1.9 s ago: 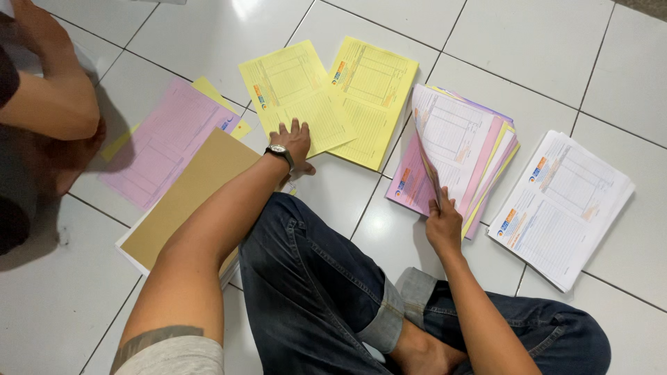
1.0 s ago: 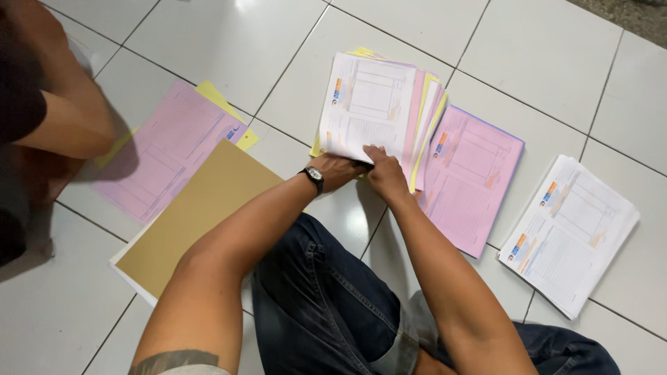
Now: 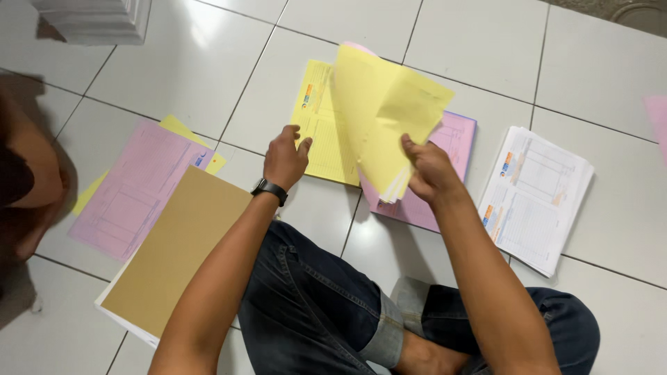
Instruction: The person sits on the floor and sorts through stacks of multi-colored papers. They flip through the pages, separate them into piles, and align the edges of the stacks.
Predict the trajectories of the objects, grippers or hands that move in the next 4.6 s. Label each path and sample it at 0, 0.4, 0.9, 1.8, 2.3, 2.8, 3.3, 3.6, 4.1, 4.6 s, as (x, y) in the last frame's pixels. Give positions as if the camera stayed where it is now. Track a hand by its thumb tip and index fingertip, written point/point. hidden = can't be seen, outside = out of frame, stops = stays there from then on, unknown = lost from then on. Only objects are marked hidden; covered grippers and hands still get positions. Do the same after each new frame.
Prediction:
bundle of white, pink and yellow forms: (386, 117) (586, 207) (566, 175) (559, 194) (443, 161) (430, 162) (425, 105) (337, 119) (337, 121) (448, 150)
left hand: (309, 141)/(297, 130) (411, 177)/(403, 184) (491, 244)/(506, 227) (516, 217)/(522, 218) (382, 220)/(388, 206) (398, 196)/(400, 198) (298, 184)/(311, 158) (301, 170)/(300, 169) (302, 143)/(304, 146) (342, 155)/(351, 143)
right hand: (402, 132)/(397, 130) (630, 196)/(601, 172) (560, 228)/(540, 203) (539, 247)/(522, 221) (435, 221)/(427, 188) (416, 224)/(413, 197) (413, 168)/(407, 130) (333, 174)/(323, 154) (324, 167)/(322, 152) (488, 147)/(471, 134)

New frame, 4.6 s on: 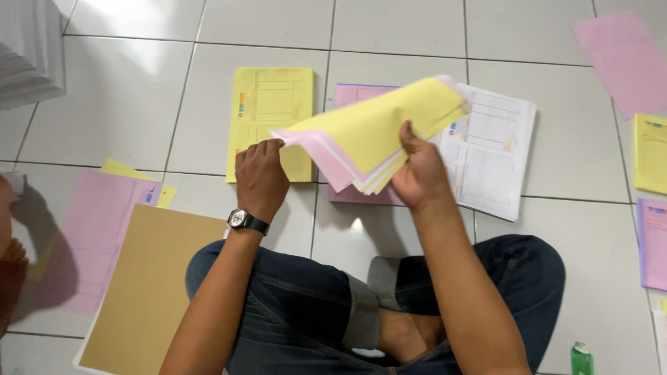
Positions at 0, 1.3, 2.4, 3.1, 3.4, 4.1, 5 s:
bundle of white, pink and yellow forms: (370, 130) (495, 146) (372, 145) (352, 101) (272, 126) (285, 125) (486, 148)
left hand: (275, 160)/(280, 146) (470, 189)/(471, 187) (346, 189)/(341, 190) (257, 198)/(264, 161) (251, 183)/(253, 180) (205, 143)/(206, 132) (443, 200)/(443, 202)
right hand: (404, 119)/(390, 109) (480, 205)/(478, 184) (375, 210)/(366, 181) (349, 156)/(342, 138) (286, 174)/(266, 154) (287, 146)/(286, 140) (497, 209)/(475, 188)

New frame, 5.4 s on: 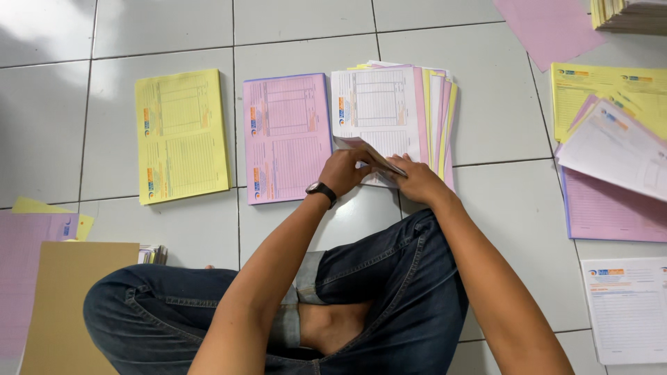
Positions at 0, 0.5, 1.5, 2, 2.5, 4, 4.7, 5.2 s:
bundle of white, pink and yellow forms: (392, 123) (391, 126) (279, 139) (268, 139) (264, 117) (295, 121) (396, 122) (396, 123)
left hand: (373, 167)/(373, 165) (374, 163)/(374, 161) (254, 189)/(254, 196) (256, 177)/(256, 181) (191, 160)/(188, 152) (187, 187)/(184, 161) (369, 179)/(373, 175) (376, 163)/(380, 159)
right hand: (394, 175)/(386, 160) (395, 176)/(391, 158) (299, 201)/(279, 175) (284, 193)/(278, 178) (274, 164)/(280, 162) (306, 99)/(302, 88) (420, 179)/(396, 160) (389, 177)/(393, 162)

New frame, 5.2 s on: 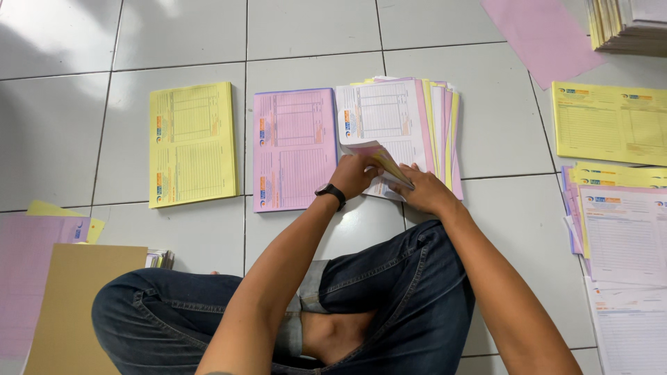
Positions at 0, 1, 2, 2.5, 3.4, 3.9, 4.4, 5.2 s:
bundle of white, pink and yellow forms: (398, 133) (396, 136) (276, 146) (266, 131) (170, 148) (173, 152) (170, 151) (166, 149)
left hand: (378, 171)/(382, 168) (370, 162)/(367, 163) (262, 187)/(260, 187) (187, 185)/(187, 170) (152, 188)/(155, 191) (150, 181)/(151, 182) (132, 178)/(134, 173) (126, 172)/(122, 167)
right hand: (391, 185)/(394, 171) (409, 178)/(404, 164) (273, 198)/(274, 182) (270, 173)/(264, 160) (181, 200)/(178, 179) (193, 190)/(191, 179) stops

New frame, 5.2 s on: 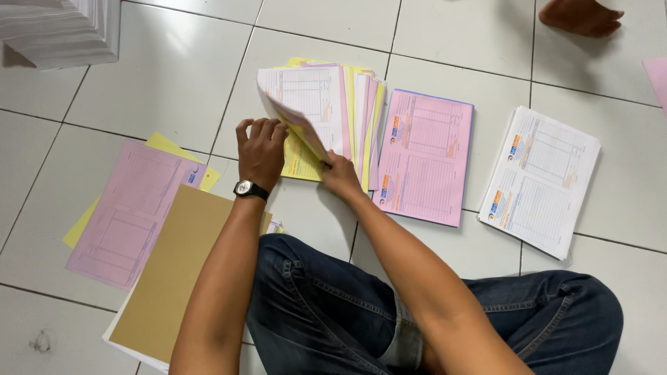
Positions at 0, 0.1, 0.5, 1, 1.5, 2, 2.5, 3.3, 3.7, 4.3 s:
bundle of white, pink and yellow forms: (319, 120) (326, 111) (486, 147) outside (566, 178) (560, 178) (559, 179) (444, 152) (425, 157) (441, 146)
left hand: (285, 133)/(285, 128) (281, 132)/(281, 122) (343, 140)/(358, 129) (500, 242)/(520, 215) (521, 216)/(527, 221) (517, 217)/(520, 221) (538, 207)/(543, 209) (393, 217)/(399, 198) (394, 200)/(391, 199) (366, 156)/(373, 149)
right hand: (321, 162)/(319, 157) (325, 150)/(330, 151) (507, 139)/(487, 123) (635, 179)/(626, 166) (553, 234)/(538, 208) (538, 231)/(531, 207) (533, 228)/(533, 207) (437, 205)/(431, 177) (430, 218)/(417, 190) (440, 192)/(435, 183)

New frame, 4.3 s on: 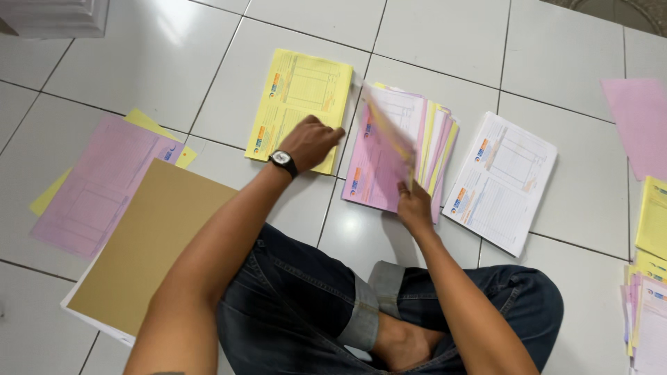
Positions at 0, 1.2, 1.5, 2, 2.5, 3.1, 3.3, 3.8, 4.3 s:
bundle of white, pink and yellow forms: (406, 141) (305, 110) (316, 122) (365, 192) (366, 193) (375, 180) (386, 178) (404, 158) (416, 189)
left hand: (334, 142)/(341, 137) (269, 137)/(270, 138) (219, 95)/(239, 119) (335, 173)/(318, 164) (343, 182)/(319, 165) (350, 185)/(350, 151) (351, 180)/(352, 154) (365, 170)/(362, 142) (363, 192)/(365, 176)
right hand: (403, 183)/(400, 176) (292, 158)/(285, 138) (333, 166)/(316, 139) (366, 274)/(368, 230) (411, 226)/(425, 219) (413, 221)/(415, 226) (426, 203)/(430, 199) (422, 218)/(423, 207) (416, 229)/(432, 221)

